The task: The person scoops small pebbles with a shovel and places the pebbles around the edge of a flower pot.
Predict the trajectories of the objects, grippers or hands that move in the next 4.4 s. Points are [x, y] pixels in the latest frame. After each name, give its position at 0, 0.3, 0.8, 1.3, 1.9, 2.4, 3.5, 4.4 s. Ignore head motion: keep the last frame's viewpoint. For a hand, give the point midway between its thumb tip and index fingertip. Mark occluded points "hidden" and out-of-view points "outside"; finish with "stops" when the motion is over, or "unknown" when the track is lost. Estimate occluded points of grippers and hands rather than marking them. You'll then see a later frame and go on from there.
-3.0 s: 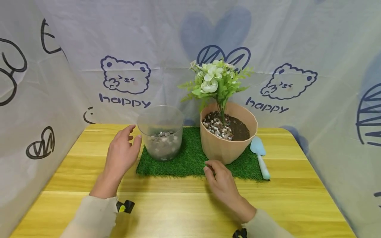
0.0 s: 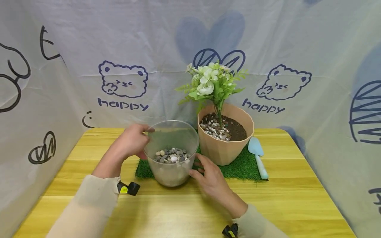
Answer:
clear plastic tub of pebbles: [171, 154] [175, 161] [184, 173] [190, 182] [190, 183] stops
left hand: [152, 134] [155, 139] [164, 149] [169, 159] [166, 159] [165, 158] [177, 159] [177, 159]
right hand: [191, 159] [194, 166] [201, 177] [207, 181] [207, 181] [210, 179] [213, 180] [234, 166]

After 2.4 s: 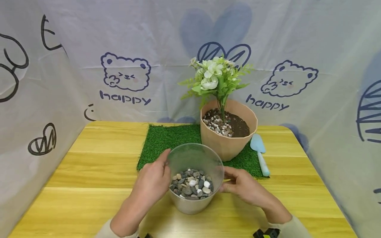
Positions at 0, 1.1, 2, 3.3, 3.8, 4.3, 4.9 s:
left hand: [167, 154] [179, 154] stops
right hand: [211, 175] [215, 176] [236, 163] [255, 151] [259, 168] [265, 159] [267, 152]

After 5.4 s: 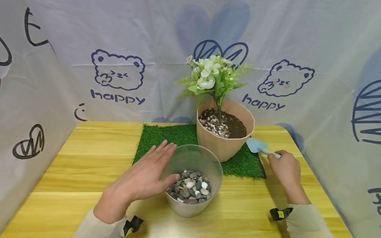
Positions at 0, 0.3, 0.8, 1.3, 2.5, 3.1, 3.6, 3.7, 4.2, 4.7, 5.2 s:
small light blue shovel: [263, 149] [266, 151] [270, 158] [248, 152] [204, 166] [201, 167] [198, 169] [198, 169] [201, 166] [197, 172] [196, 172]
right hand: [267, 152] [271, 150] [284, 153] [272, 149] [210, 163] [205, 164] [203, 168] [203, 167] [206, 164] [202, 166] [199, 166]

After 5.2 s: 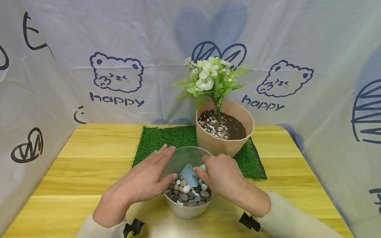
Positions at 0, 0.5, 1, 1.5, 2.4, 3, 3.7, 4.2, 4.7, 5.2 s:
small light blue shovel: [195, 174] [193, 174] [191, 176] [192, 187] [193, 186] [202, 186] [214, 180] [229, 155] [259, 124] [262, 122]
scoop of small pebbles: hidden hidden hidden hidden hidden [175, 194] [187, 181] [201, 150] [236, 118] [235, 124]
right hand: [199, 168] [196, 166] [196, 171] [200, 178] [204, 177] [221, 173] [235, 168] [252, 148] [276, 122] [274, 120]

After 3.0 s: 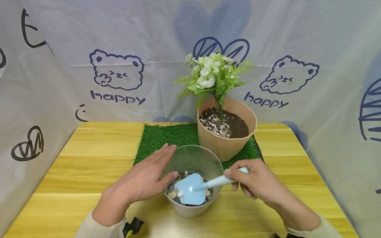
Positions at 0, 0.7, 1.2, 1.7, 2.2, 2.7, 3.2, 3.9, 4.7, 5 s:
small light blue shovel: [204, 186] [215, 180] [230, 154] [262, 122] [265, 120] [264, 119] [234, 137] [203, 167] [196, 171] [195, 173]
scoop of small pebbles: [176, 194] [188, 181] [202, 149] [238, 116] [237, 122] hidden hidden hidden hidden hidden
right hand: [222, 173] [237, 167] [254, 147] [280, 121] [277, 118] [275, 118] [255, 137] [209, 171] [199, 169] [198, 168]

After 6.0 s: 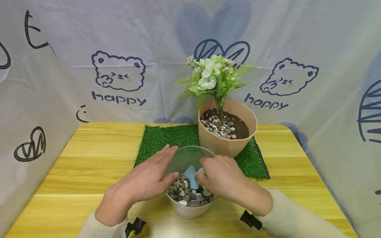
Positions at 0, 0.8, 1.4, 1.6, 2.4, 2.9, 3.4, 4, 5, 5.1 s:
small light blue shovel: [196, 175] [196, 180] [196, 184] [199, 183] [207, 185] [224, 169] [258, 127] [263, 113] [252, 126] [243, 133]
scoop of small pebbles: hidden [180, 188] [176, 193] [177, 192] [180, 192] [198, 170] [236, 120] [244, 112] hidden hidden
right hand: [199, 172] [202, 171] [208, 175] [214, 172] [225, 171] [246, 158] [276, 125] [270, 113] [265, 126] [259, 133]

